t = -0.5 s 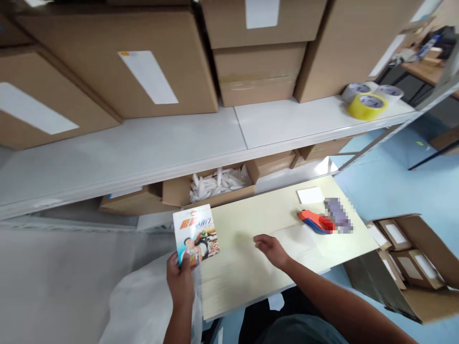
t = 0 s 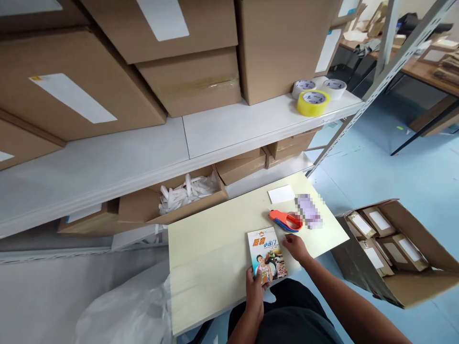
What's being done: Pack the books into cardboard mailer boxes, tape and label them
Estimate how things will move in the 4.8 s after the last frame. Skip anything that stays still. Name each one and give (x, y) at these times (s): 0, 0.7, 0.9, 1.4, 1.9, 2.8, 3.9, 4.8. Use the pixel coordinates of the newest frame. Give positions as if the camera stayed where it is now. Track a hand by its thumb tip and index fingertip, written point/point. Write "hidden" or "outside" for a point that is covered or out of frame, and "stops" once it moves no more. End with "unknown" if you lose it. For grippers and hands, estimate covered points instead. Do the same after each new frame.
small book with a colourful cover: (267, 254) (268, 255) (266, 255) (242, 265) (241, 268) (218, 288) (199, 285) (185, 247)
white foam wrapping sheet: (233, 277) (236, 277) (233, 280) (221, 288) (220, 290) (210, 298) (196, 289) (185, 247)
left hand: (261, 265)/(258, 265) (262, 273)/(256, 260) (266, 270)/(263, 257) (239, 280)/(238, 273) (230, 281)/(231, 274) (209, 306)/(203, 292) (192, 296)/(181, 286) unknown
right hand: (283, 240)/(282, 240) (279, 244)/(282, 247) (275, 246)/(279, 247) (248, 261)/(250, 256) (246, 259)/(250, 260) unknown

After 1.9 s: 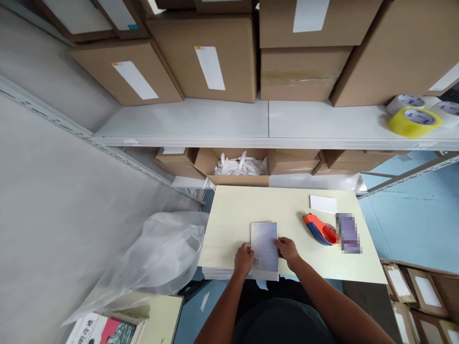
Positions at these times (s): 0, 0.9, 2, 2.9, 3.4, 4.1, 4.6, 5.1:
small book with a colourful cover: (264, 246) (239, 250) (225, 239) (224, 205) stops
white foam wrapping sheet: (247, 250) (233, 253) (224, 241) (224, 205) stops
left hand: (250, 250)/(252, 246) (229, 259)/(226, 246) (218, 245)/(212, 233) unknown

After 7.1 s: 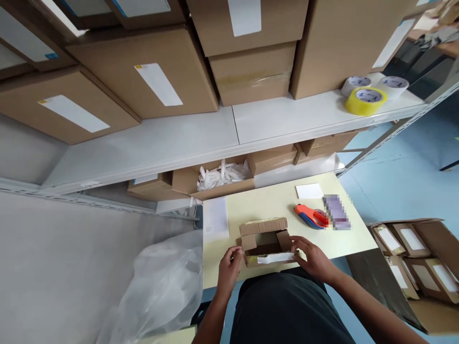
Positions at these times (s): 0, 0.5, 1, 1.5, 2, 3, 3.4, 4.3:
cardboard mailer box: (266, 244) (268, 243) (268, 243) (267, 245) (267, 246) (248, 256) (248, 256) (257, 260)
orange and blue tape dispenser: (311, 217) (311, 217) (311, 217) (311, 217) (299, 211) (280, 250) (276, 249) (280, 247)
left hand: (241, 249)/(242, 250) (246, 253)/(247, 248) (248, 254)/(242, 237) (249, 257)/(246, 238) (251, 255)/(246, 237) (250, 251)/(258, 257) (238, 256)/(245, 261) (271, 268)/(256, 238)
right hand: (296, 255)/(291, 254) (294, 251)/(291, 248) (283, 232)/(279, 221) (299, 236)/(296, 228) (302, 222)/(305, 224) (282, 255)/(282, 255) (276, 253)/(277, 252) (273, 253)/(279, 247)

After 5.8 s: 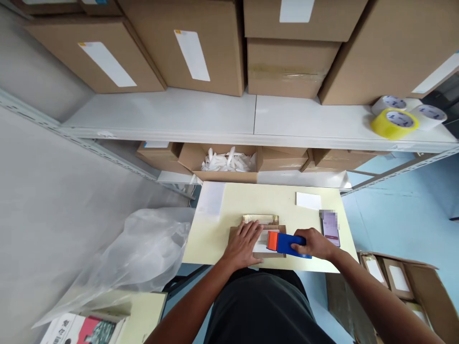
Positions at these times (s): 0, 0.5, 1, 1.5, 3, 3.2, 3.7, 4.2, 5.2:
small book with a colourful cover: (211, 200) (211, 200) (211, 200) (211, 200) (211, 200) (211, 200) (211, 200) (210, 201) (179, 229)
white foam wrapping sheet: (211, 200) (211, 200) (211, 200) (211, 200) (211, 200) (211, 200) (211, 200) (210, 201) (179, 229)
cardboard mailer box: (258, 238) (262, 237) (260, 236) (261, 239) (253, 229) (257, 225) (259, 225) (266, 225) (266, 225)
orange and blue tape dispenser: (288, 244) (311, 246) (315, 247) (304, 246) (303, 225) stops
left hand: (264, 262)/(264, 226) (259, 259)/(265, 229) (257, 259)/(266, 230) (258, 257)/(265, 230) (226, 232)/(223, 225) (232, 231)/(231, 219) (223, 239)/(229, 227) (202, 205)/(197, 203) (170, 235)/(176, 222)
right hand: (291, 245)/(295, 244) (317, 247)/(320, 247) (324, 249)/(327, 248) (301, 246)/(302, 244) (274, 244)/(275, 238) (269, 235)/(271, 228) (278, 245)/(278, 238) (243, 232)/(248, 231) (184, 235)/(185, 232)

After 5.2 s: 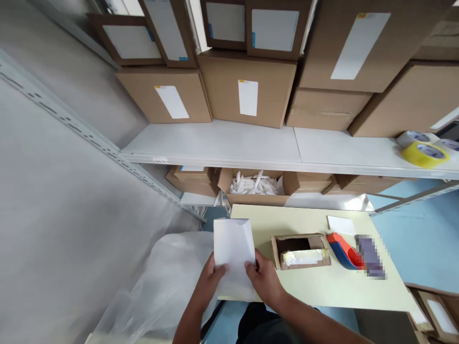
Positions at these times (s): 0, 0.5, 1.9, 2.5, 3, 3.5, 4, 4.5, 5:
small book with a colourful cover: (234, 256) (277, 243) (347, 255) (336, 266) (324, 249) (328, 238) (333, 251) (335, 253) (335, 248)
white foam wrapping sheet: (234, 256) (277, 243) (347, 255) (336, 266) (326, 250) (328, 238) (333, 251) (335, 253) (335, 248)
cardboard mailer box: (301, 251) (301, 251) (273, 246) (276, 258) (279, 269) (282, 257) (286, 253) (288, 255) (294, 254)
left hand: (226, 263)/(225, 248) (261, 248)/(257, 236) (309, 266)/(316, 240) (299, 285)/(305, 252) (291, 256)/(294, 228) (284, 248)/(297, 230) (295, 260)/(304, 238) (301, 263)/(304, 239) (283, 254)/(288, 245)
right hand: (246, 262)/(244, 259) (299, 251)/(295, 229) (321, 259)/(316, 255) unknown

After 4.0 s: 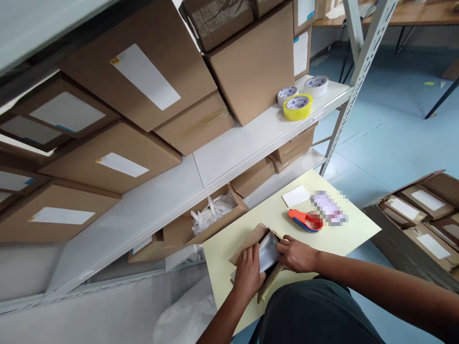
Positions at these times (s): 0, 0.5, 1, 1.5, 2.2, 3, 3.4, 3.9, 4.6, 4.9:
cardboard mailer box: (258, 262) (260, 263) (260, 262) (260, 258) (267, 251) (257, 262) (256, 264) (256, 264) (259, 260) (261, 257)
orange and blue tape dispenser: (305, 221) (305, 221) (305, 221) (305, 221) (304, 220) (270, 246) (268, 252) (265, 249) (263, 248) (278, 241)
left hand: (257, 271)/(258, 244) (268, 267)/(261, 243) (241, 277)/(244, 264) (248, 267)/(249, 260) (253, 268)/(255, 258) (242, 268)/(246, 255) (242, 265)/(251, 269) (239, 264)/(248, 263) (261, 265)/(249, 245) (259, 265)/(249, 245)
right hand: (279, 268)/(284, 264) (282, 268)/(286, 265) (282, 268)/(279, 265) (273, 253)/(267, 236) (307, 229)/(304, 223) (269, 249)/(276, 247) (266, 256)/(272, 252) (262, 251)/(269, 249) (258, 252)/(268, 247) (273, 242)/(284, 238)

